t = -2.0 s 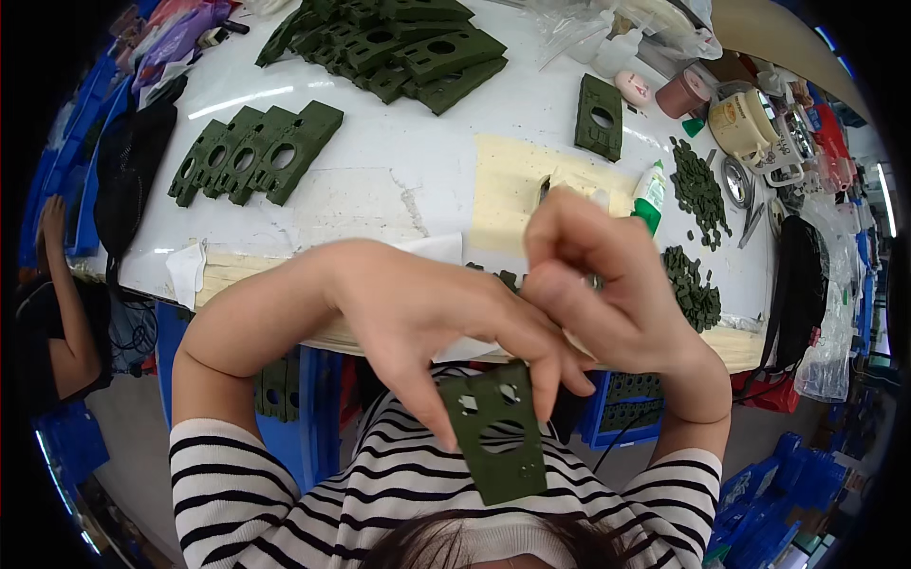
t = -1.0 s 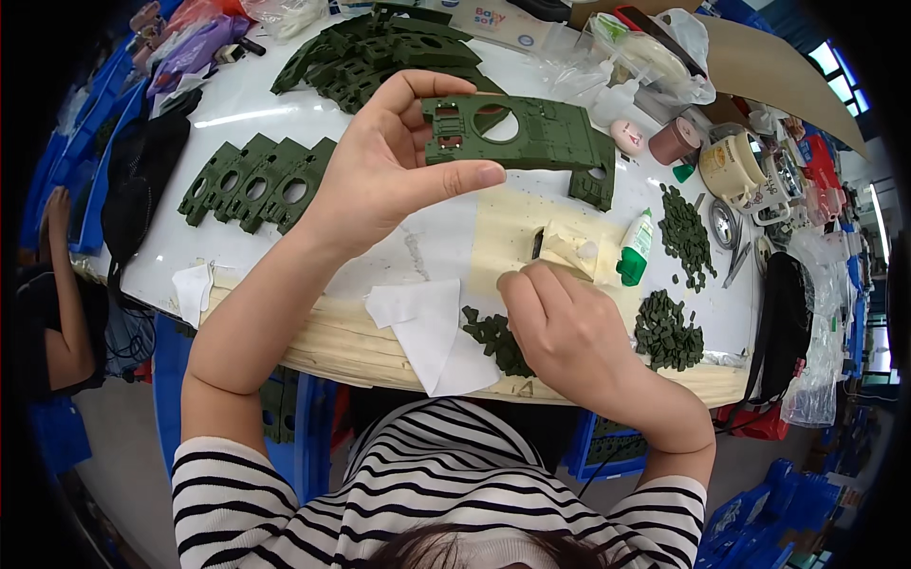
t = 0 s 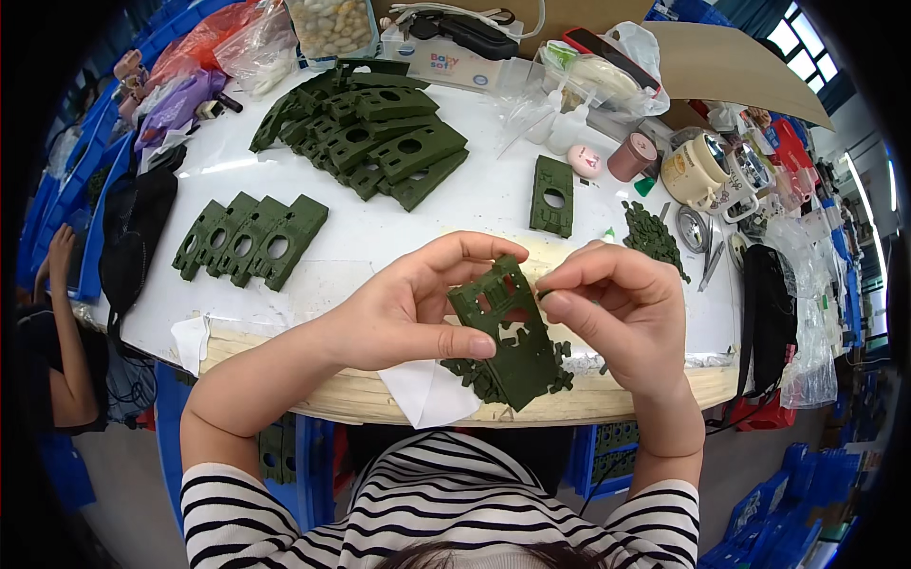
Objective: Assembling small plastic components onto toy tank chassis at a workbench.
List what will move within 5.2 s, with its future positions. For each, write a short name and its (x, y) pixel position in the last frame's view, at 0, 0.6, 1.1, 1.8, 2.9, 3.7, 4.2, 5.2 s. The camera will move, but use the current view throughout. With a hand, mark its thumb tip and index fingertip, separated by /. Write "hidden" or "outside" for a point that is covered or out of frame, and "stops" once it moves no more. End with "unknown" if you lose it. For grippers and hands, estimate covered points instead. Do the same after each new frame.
green toy tank chassis: (508, 333) (504, 334) (500, 331) (499, 332) (495, 333) (485, 372) (434, 354) (470, 252)
small green plastic part: (542, 294) (511, 311) (502, 319) (499, 319) (497, 322) hidden hidden hidden
left hand: (494, 355)/(519, 249) (497, 355)/(524, 256) (492, 361)/(519, 255) (493, 364)/(518, 259) (491, 370)/(523, 270) (480, 340)/(493, 215) (461, 287)/(486, 221) unknown
right hand: (550, 303)/(542, 278) (521, 327)/(528, 313) (514, 333)/(523, 322) (511, 329)/(522, 319) (507, 330)/(525, 320) (539, 371)/(524, 268) (539, 333)/(503, 319) (537, 263)/(514, 257)

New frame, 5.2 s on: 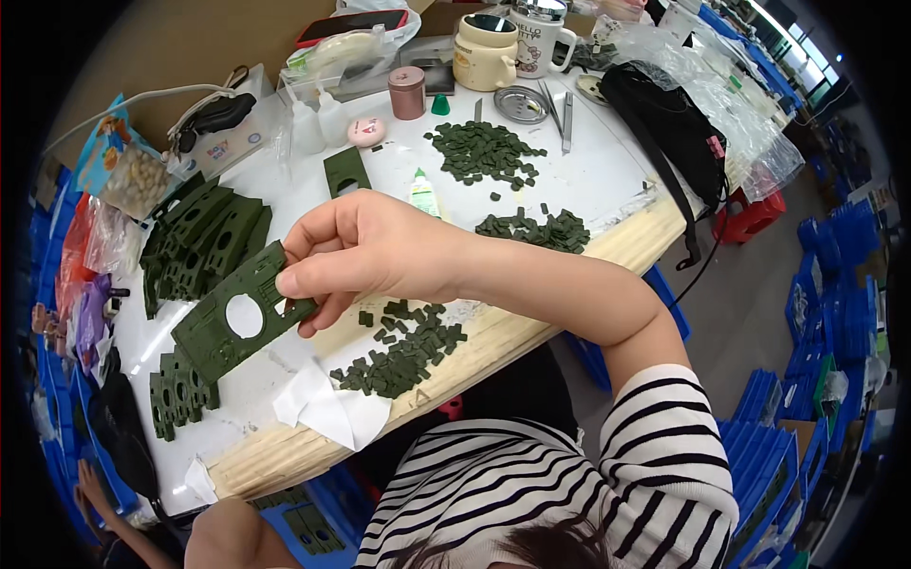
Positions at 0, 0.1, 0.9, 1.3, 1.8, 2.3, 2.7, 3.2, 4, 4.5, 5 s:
green toy tank chassis: (239, 316) (245, 313) (246, 329) (246, 331) (255, 385) (226, 302) (247, 269) (265, 283) (247, 279) (239, 278) (247, 277)
right hand: (285, 286)/(290, 285) (291, 283)/(296, 284) (288, 295)/(293, 293) (292, 296)/(293, 294) (297, 347)/(301, 355) (523, 218)/(517, 209) (519, 222)/(513, 212) (524, 219)/(517, 213) (316, 267)/(289, 261) (317, 269)/(305, 256) (316, 271)/(311, 262)

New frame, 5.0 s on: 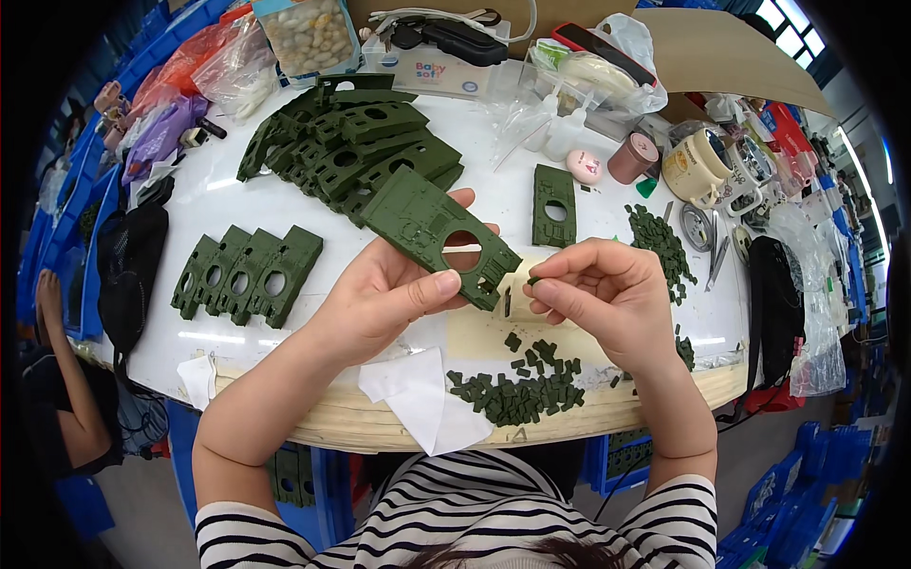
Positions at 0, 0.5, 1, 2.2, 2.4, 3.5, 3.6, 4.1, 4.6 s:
green toy tank chassis: (441, 236) (451, 249) (450, 250) (443, 246) (440, 245) (444, 247) (453, 256) (467, 273) (435, 261)
small green plastic part: (534, 282) (507, 307) (501, 307) (493, 300) (494, 297) hidden hidden hidden hidden
left hand: (460, 272)/(464, 196) (472, 291)/(474, 206) (473, 294)/(472, 210) (468, 289)/(467, 196) (467, 289)/(464, 194) (463, 288)/(472, 200) (455, 285)/(480, 207) (447, 293)/(497, 236) (436, 256)/(433, 234)
right hand: (541, 291)/(533, 274) (523, 315)/(524, 305) (516, 316)/(519, 309) (511, 322)/(514, 298) (508, 324)/(514, 297) (504, 331)/(504, 300) (510, 342)/(518, 296) (553, 279)/(549, 269) (553, 279)/(553, 268)

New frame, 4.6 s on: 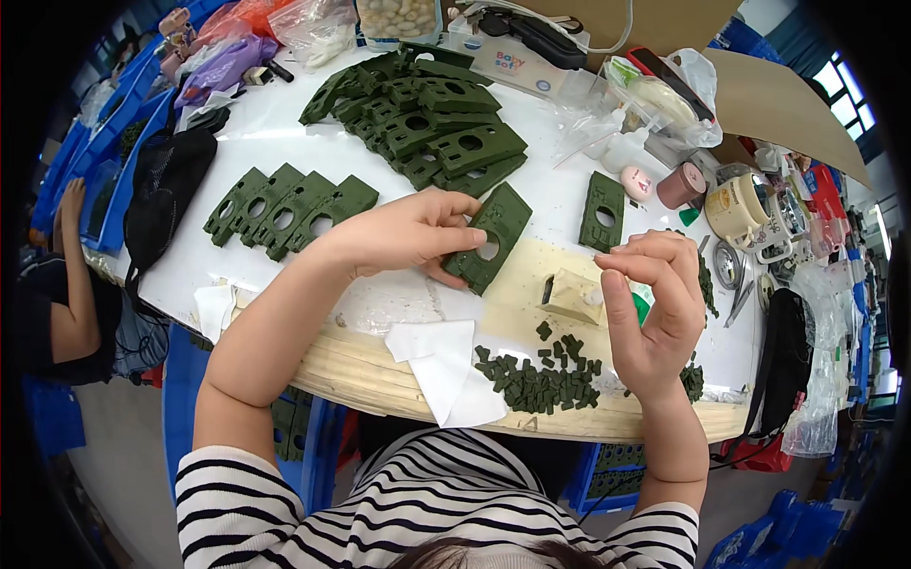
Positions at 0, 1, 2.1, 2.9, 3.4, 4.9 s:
green toy tank chassis: (490, 238) (526, 227) stops
green toy tank chassis: (336, 213) hidden (455, 168) (520, 246) (516, 241) (536, 288)
small green plastic part: hidden hidden hidden (684, 226) (612, 265) (574, 278)
left hand: (493, 232)/(489, 214) (416, 209)/(382, 205) (438, 210)/(408, 186) (486, 273)/(502, 204) (486, 267)/(508, 172) (508, 306)/(538, 256)
right hand: (604, 274)/(607, 264) (612, 268)/(613, 261) (674, 272)/(677, 263) (693, 227)/(681, 219) (626, 266)/(602, 249) (578, 293)/(586, 282)

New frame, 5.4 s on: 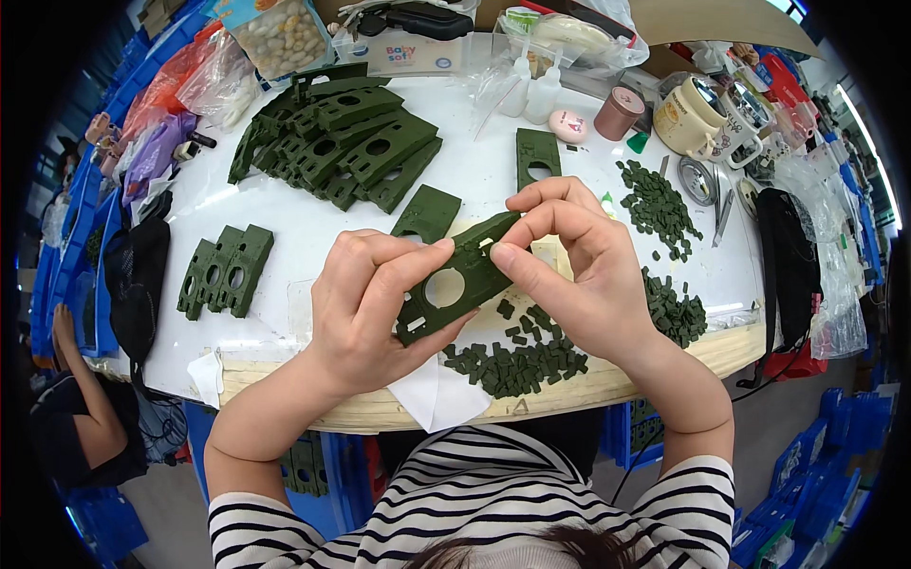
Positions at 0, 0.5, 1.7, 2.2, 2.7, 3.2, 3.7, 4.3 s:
green toy tank chassis: (455, 277) (456, 279) (454, 284) (456, 287) (385, 212) (395, 215) (391, 204) (422, 233)
left hand: (455, 297)/(449, 246) (455, 300)/(449, 248) (449, 303)/(440, 254) (451, 309)/(442, 254) (390, 251)/(344, 181) (399, 254)/(364, 176) (399, 244)/(358, 167) (425, 289)/(391, 201)

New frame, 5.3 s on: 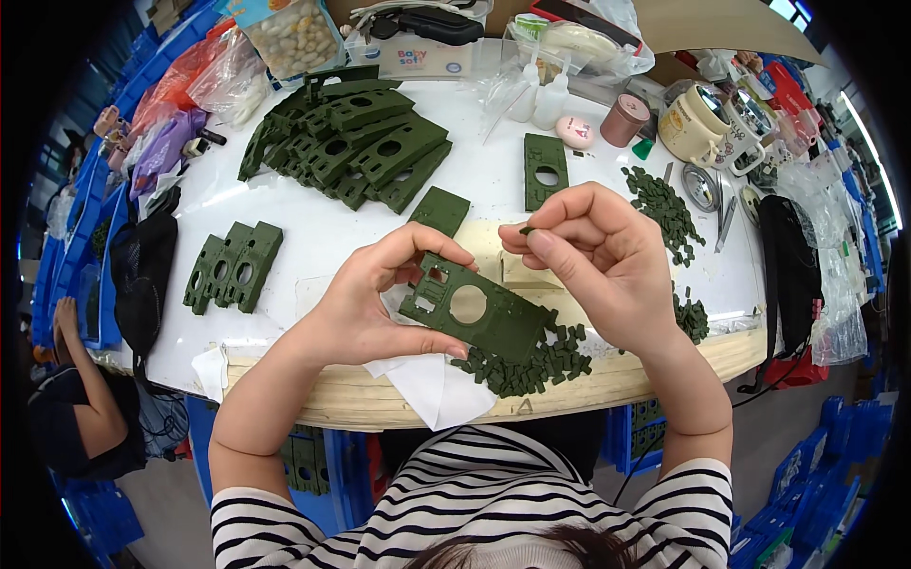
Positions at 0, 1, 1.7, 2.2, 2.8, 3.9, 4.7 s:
green toy tank chassis: (477, 309) (482, 312) (485, 313) (485, 316) (485, 317) (484, 321) (491, 343)
small green plastic part: (527, 230) (485, 294) (477, 298) (475, 299) (474, 299) hidden hidden
left hand: (458, 362)/(466, 260) (479, 343)/(489, 225) (479, 336)/(488, 228) (479, 340)/(491, 234) (478, 340)/(488, 234) (475, 346)/(493, 240) (476, 366)/(505, 263)
right hand: (539, 239)/(533, 228) (498, 307)/(503, 296) (492, 310)/(501, 299) unknown

